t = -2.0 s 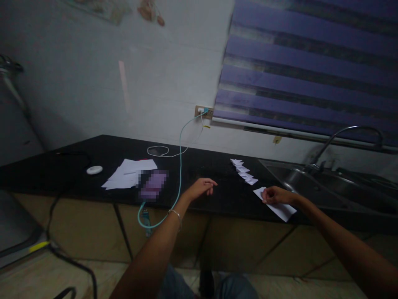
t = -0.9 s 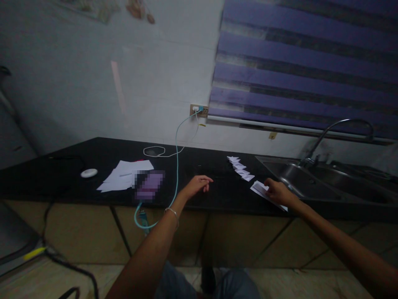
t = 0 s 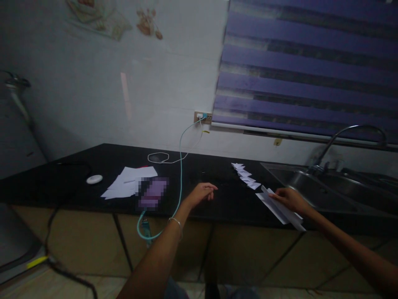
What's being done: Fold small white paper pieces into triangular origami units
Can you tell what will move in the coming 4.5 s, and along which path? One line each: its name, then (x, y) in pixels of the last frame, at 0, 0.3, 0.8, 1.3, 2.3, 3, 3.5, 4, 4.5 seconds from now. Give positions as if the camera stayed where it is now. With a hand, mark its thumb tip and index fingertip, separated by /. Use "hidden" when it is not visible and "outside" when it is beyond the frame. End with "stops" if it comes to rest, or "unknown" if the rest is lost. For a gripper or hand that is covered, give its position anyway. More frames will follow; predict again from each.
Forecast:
small white paper sheet: (283, 208) (283, 207) (269, 177) (216, 181) (218, 175) (221, 172) (219, 177) (220, 175) (217, 172)
left hand: (216, 188)/(218, 190) (216, 189)/(217, 190) (215, 187)/(217, 186) (213, 180)/(215, 181) (216, 169)/(217, 168) (215, 169)/(216, 173) (219, 167)/(221, 174) (220, 174)/(222, 175) (221, 173)/(222, 171)
right hand: (269, 193)/(278, 202) (269, 191)/(279, 201) (265, 165)/(271, 172) (222, 172)/(223, 175) (224, 174)/(222, 173) (226, 171)/(226, 170) (225, 172)/(222, 170) (228, 166)/(223, 169) (224, 170)/(225, 176)

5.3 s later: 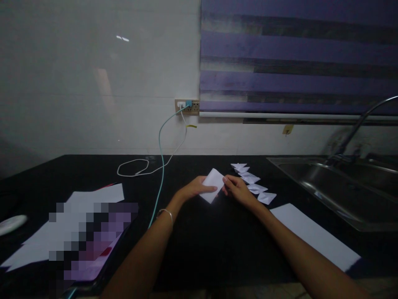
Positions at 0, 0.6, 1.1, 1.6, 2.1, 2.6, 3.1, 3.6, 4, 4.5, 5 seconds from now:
small white paper sheet: (213, 184) (212, 185) (213, 184) (214, 183) (216, 183) (216, 183) (215, 183) (216, 185) (219, 180) (217, 183) (217, 186)
left hand: (218, 189)/(219, 186) (218, 190)/(218, 187) (219, 189)/(218, 184) (216, 190)/(216, 188) (216, 190)/(216, 189) (217, 191)/(217, 189) (216, 190)/(218, 188) (216, 190)/(217, 191) (216, 182)/(208, 196) (217, 183)/(213, 195) (216, 183)/(212, 196)
right hand: (224, 178)/(225, 189) (223, 179)/(224, 189) (220, 183)/(221, 186) (220, 183)/(220, 186) (217, 188)/(218, 193) (217, 189)/(218, 191) (219, 185)/(222, 195) (220, 187)/(224, 194) (223, 182)/(224, 187) (221, 186)/(221, 191) (221, 190)/(223, 195)

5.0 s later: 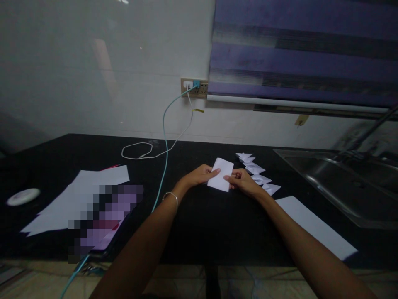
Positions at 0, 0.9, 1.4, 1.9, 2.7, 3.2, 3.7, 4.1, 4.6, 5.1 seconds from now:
left hand: (221, 171)/(215, 183) (220, 168)/(215, 182) (218, 167)/(218, 177) (217, 164)/(214, 177) unknown

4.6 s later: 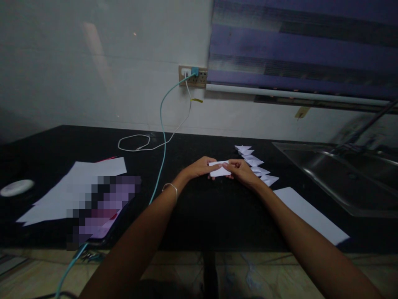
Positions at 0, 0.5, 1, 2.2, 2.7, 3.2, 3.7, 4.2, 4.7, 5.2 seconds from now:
left hand: (224, 166)/(220, 172) (222, 163)/(219, 171) (219, 163)/(219, 168) (216, 157)/(215, 166) (220, 161)/(216, 170) (222, 167)/(215, 175) (223, 169)/(218, 176) (222, 164)/(217, 173) (220, 159)/(215, 172) (219, 158)/(208, 172)

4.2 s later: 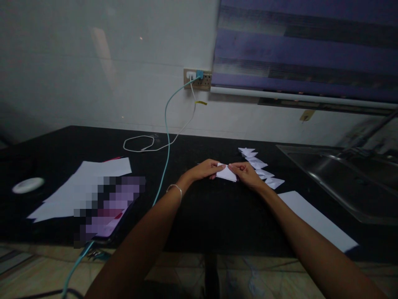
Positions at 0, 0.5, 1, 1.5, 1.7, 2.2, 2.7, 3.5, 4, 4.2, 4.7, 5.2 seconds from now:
small white paper sheet: (226, 173) (225, 172) (225, 169) (226, 163) (225, 163) (224, 166) (224, 168) (224, 165) (225, 162) (226, 161) (227, 167) (227, 168)
left hand: (226, 167)/(220, 175) (223, 161)/(218, 174) (223, 160)/(212, 173) (224, 162)/(222, 174) (224, 162)/(223, 175) (225, 162)/(218, 177) (227, 170)/(227, 172) (224, 167)/(222, 164) (222, 164)/(224, 163) (223, 165)/(225, 164) (224, 167)/(225, 158) (225, 163)/(223, 173)
right hand: (230, 166)/(232, 175) (230, 165)/(232, 174) (229, 167)/(228, 171) (231, 164)/(237, 164) (228, 168)/(230, 170) (223, 173)/(227, 177) (224, 174)/(228, 179) (228, 166)/(227, 169) (231, 163)/(227, 163) (231, 164)/(230, 164) stops

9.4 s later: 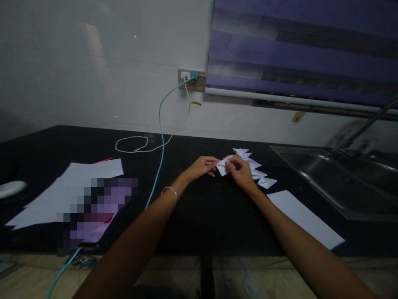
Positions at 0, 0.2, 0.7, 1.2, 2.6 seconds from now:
left hand: (220, 166)/(223, 165) (222, 169)/(224, 167) (221, 167)/(224, 167) (220, 166)/(222, 167) (222, 169)/(221, 172)

